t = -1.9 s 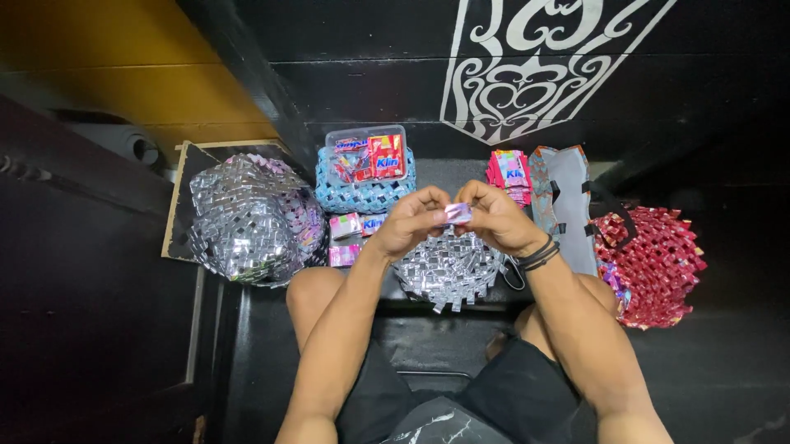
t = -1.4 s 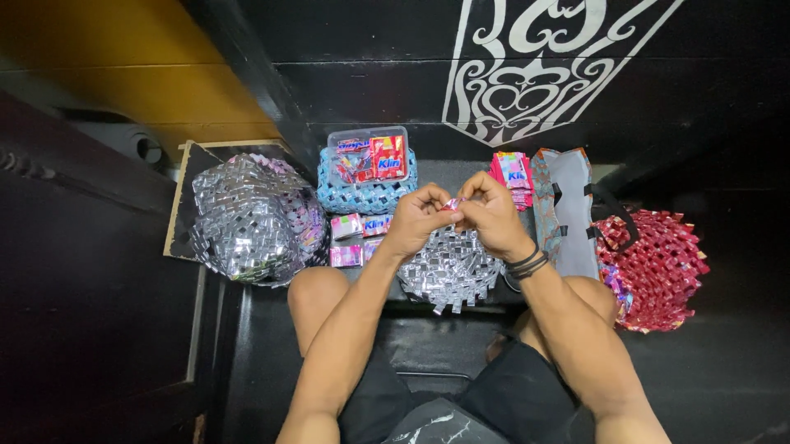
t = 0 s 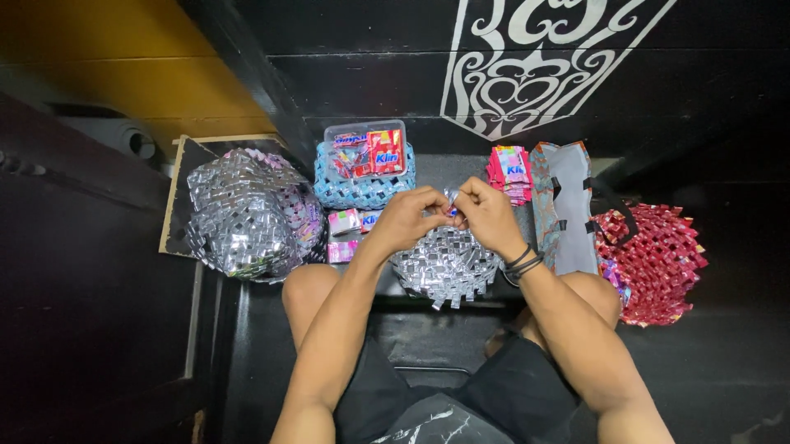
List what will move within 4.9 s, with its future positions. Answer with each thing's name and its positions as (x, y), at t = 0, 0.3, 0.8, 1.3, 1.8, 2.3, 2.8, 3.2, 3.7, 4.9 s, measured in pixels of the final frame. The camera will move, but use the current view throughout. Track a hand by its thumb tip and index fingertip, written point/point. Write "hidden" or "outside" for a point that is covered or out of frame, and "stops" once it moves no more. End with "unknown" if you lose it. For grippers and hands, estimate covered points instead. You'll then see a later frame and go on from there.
small pink and silver foil wrapper: (453, 210) (443, 189) (427, 195) (434, 201) (437, 203) (435, 193) (437, 186) (431, 188) stops
left hand: (449, 223)/(447, 215) (448, 193)/(438, 193) (425, 185)/(416, 191) (433, 200)/(423, 195) (427, 198)/(426, 201) (425, 193)/(426, 187) (438, 194)/(433, 191) (427, 195)/(428, 185) (424, 192)/(425, 187) (421, 196)/(420, 187)
right hand: (456, 193)/(458, 203) (458, 191)/(467, 213) (442, 195)/(451, 186) (441, 199)/(448, 203) (443, 195)/(446, 199) (446, 194)/(446, 203) (447, 187)/(446, 193) (442, 192)/(440, 197) (439, 194)/(441, 190) (442, 197)/(443, 206)

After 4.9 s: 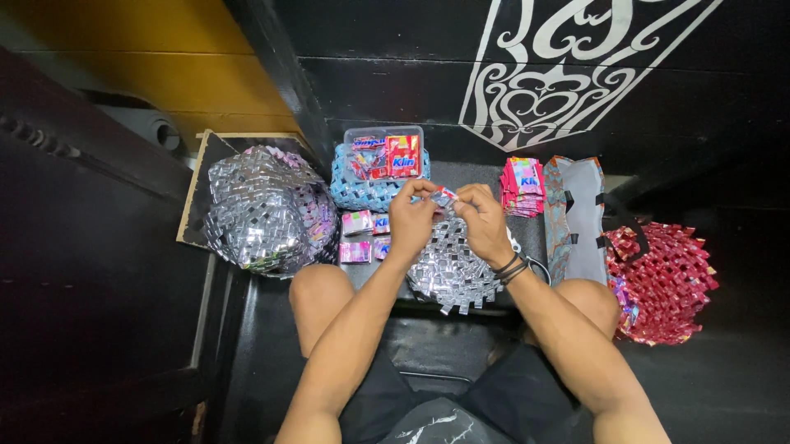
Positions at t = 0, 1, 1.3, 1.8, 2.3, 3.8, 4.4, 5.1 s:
right hand: (457, 202)/(458, 211) (463, 195)/(460, 193) (459, 201)/(460, 209) (458, 206)/(458, 204) (454, 203)/(455, 195) (458, 199)/(459, 205) (464, 198)/(465, 202) (458, 198)/(457, 198)

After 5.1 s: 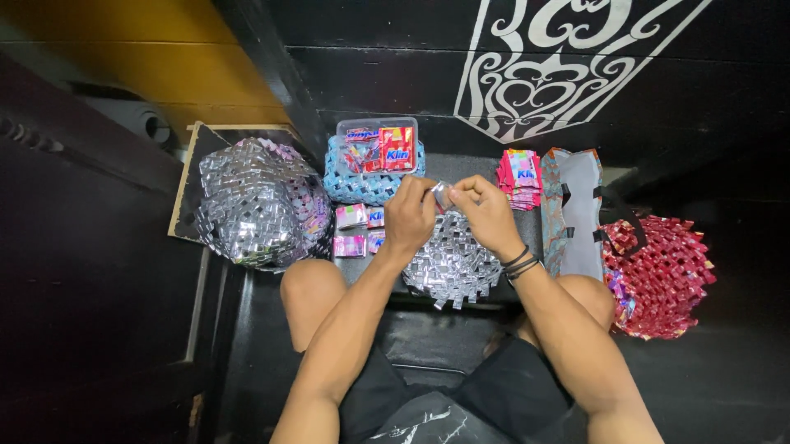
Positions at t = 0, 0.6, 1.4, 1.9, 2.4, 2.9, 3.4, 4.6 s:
left hand: (428, 190)/(433, 189) (438, 187)/(448, 191) (448, 188)/(447, 188) (445, 187)/(444, 188) (439, 182)/(438, 184) (450, 197)/(446, 195) stops

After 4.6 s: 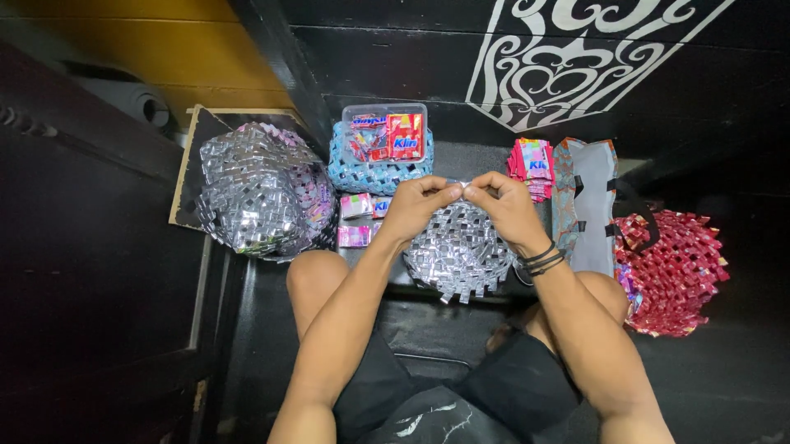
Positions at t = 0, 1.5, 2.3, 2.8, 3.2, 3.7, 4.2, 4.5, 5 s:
left hand: (464, 191)/(459, 189) (462, 182)/(454, 182) (464, 188)/(458, 186) (468, 195)/(458, 193) (466, 200)/(460, 196) (456, 194)/(451, 189) (437, 191)/(433, 176) (457, 204)/(455, 187) (462, 204)/(458, 187)
right hand: (463, 187)/(465, 186) (467, 183)/(471, 179) (467, 189)/(463, 192) (467, 196)/(467, 202) (463, 203)/(469, 203) (460, 203)/(465, 192) (479, 195)/(478, 196) (472, 197)/(470, 199) (474, 192)/(473, 192)

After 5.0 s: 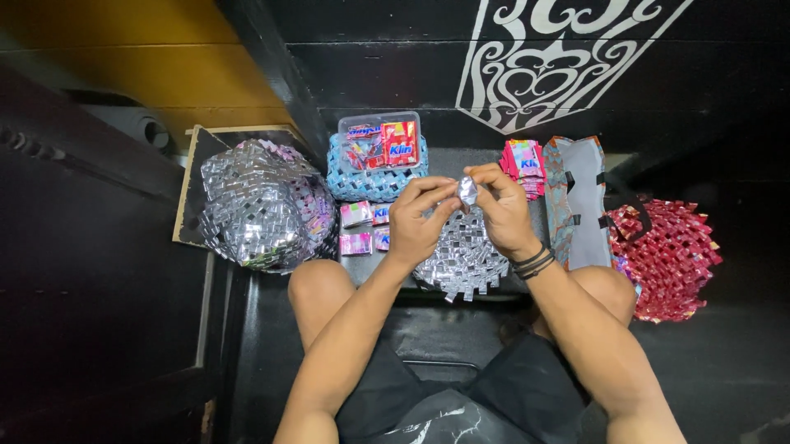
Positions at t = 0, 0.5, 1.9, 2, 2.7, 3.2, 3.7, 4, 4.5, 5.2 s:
small pink and silver foil wrapper: (467, 191) (468, 219) (455, 191) stops
left hand: (460, 199)/(456, 182) (445, 212)/(453, 213) (450, 196)/(448, 189) (450, 195)/(446, 189) (450, 193)/(447, 182) (451, 192)/(451, 184) (453, 193)/(452, 181) (453, 194)/(450, 181) stops
right hand: (470, 188)/(469, 188) (490, 208)/(485, 216) (467, 192)/(466, 182) (468, 191)/(466, 181) (466, 194)/(467, 175) (464, 194)/(463, 178) (464, 191)/(462, 178) (463, 190)/(465, 175) (465, 188)/(468, 173) (462, 189)/(464, 181)

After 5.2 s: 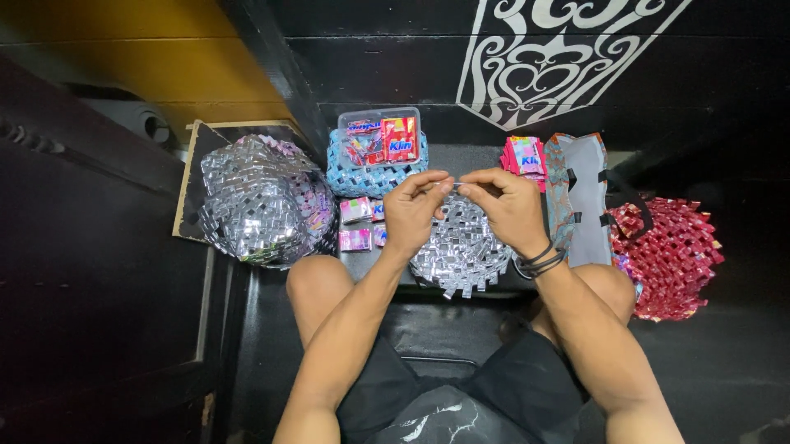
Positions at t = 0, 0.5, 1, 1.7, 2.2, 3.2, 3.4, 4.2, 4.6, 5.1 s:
left hand: (451, 186)/(445, 173) (447, 182)/(439, 172) (453, 188)/(445, 177) (448, 186)/(444, 173) (450, 186)/(452, 181) (457, 195)/(460, 195) (459, 196)/(463, 195) (452, 190)/(453, 187) (437, 180)/(440, 180) (451, 192)/(449, 189)
right hand: (460, 185)/(462, 177) (471, 178)/(469, 177) (463, 187)/(464, 183) (482, 181)/(483, 181) (470, 185)/(469, 183) (468, 188)/(469, 191) (468, 190)/(470, 197) (485, 180)/(483, 171) (475, 187)/(470, 182) (478, 185)/(477, 184)

